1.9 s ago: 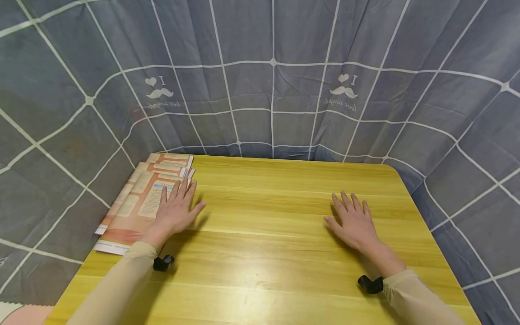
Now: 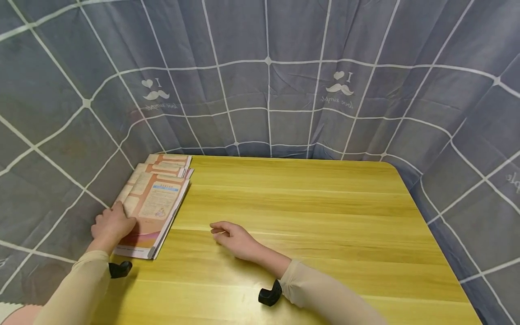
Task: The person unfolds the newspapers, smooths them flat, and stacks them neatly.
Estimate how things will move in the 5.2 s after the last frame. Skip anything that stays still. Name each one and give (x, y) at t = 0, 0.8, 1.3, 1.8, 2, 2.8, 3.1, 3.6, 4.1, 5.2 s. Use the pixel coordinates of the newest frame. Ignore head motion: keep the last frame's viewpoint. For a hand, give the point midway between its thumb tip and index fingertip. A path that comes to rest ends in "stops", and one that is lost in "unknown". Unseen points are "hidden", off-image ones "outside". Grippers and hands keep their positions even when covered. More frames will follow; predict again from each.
newspaper with orange-pink back page: (147, 211) (160, 210) (197, 202) (223, 201) (237, 199) (286, 197) (297, 198) (306, 199) (309, 200) (310, 205)
left hand: (121, 214) (131, 204) (169, 194) (195, 193) (207, 192) (257, 191) (268, 191) (277, 192) (282, 193) (283, 201)
right hand: (208, 231) (211, 229) (226, 213) (246, 203) (260, 199) (309, 194) (321, 194) (329, 195) (332, 196) (333, 201)

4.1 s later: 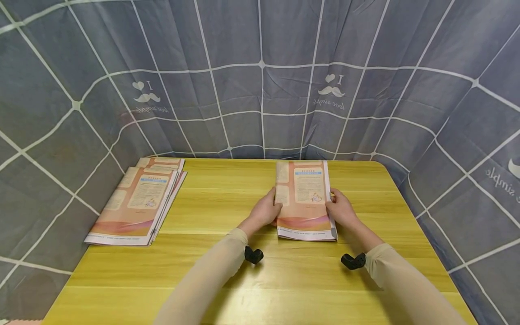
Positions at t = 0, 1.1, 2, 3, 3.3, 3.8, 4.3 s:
newspaper with orange-pink back page: (305, 200) (306, 205) (304, 204) (303, 203) (303, 203) (300, 200) (293, 199)
right hand: (326, 195) (327, 200) (327, 200) (327, 218) (321, 226) (310, 219) (287, 204)

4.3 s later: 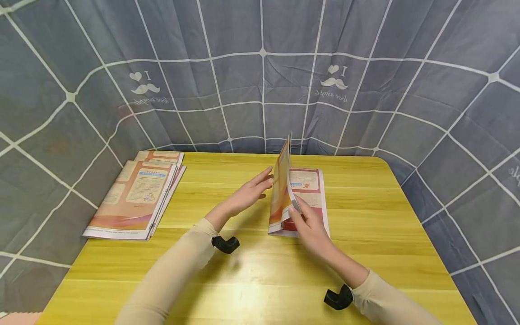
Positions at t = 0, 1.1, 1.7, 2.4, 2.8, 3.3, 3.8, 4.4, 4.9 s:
newspaper with orange-pink back page: (292, 196) (281, 196) (276, 198) stops
left hand: (270, 173) (239, 163) (227, 170) (220, 184) (220, 188) (225, 192) (229, 202) (223, 200) (225, 201)
right hand: (286, 201) (241, 200) (246, 205) (300, 201) (313, 205) (315, 209) stops

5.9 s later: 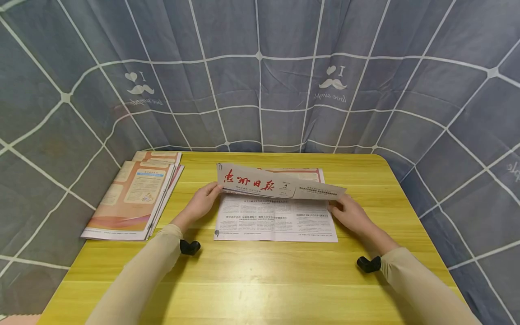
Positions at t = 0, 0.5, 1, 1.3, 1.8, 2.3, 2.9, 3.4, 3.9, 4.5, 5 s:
newspaper with orange-pink back page: (276, 199) (277, 196) (280, 198) (281, 197) (285, 196) (286, 202) (290, 213) stops
left hand: (221, 185) (221, 175) (226, 168) (233, 174) (234, 166) (232, 161) (235, 163) (233, 169) (242, 177) (287, 205) (293, 210)
right hand: (324, 199) (325, 183) (329, 177) (329, 176) (332, 175) (334, 169) (336, 172) (330, 183) (329, 185) (330, 184) (334, 183)

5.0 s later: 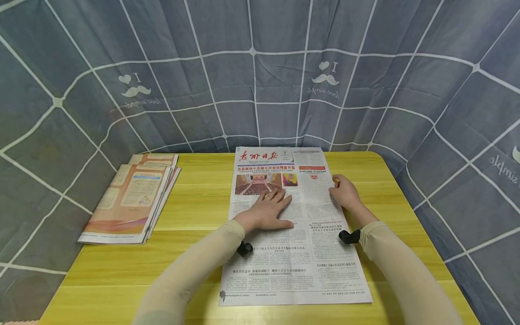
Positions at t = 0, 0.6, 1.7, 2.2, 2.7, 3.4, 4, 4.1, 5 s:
right hand: (331, 182) (331, 181) (329, 187) (325, 187) (321, 190) (317, 193) (321, 190) (323, 188) (326, 198)

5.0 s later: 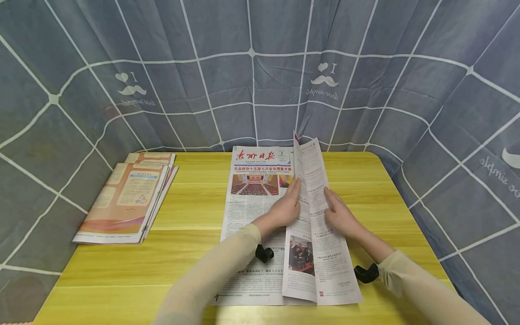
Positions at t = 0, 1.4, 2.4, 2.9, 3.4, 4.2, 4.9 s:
left hand: (296, 188) (221, 176) (182, 195) (179, 200) (179, 204) (184, 206) (184, 209)
right hand: (324, 198) (366, 198) (386, 201) (390, 204) (390, 210) (390, 212) (389, 215)

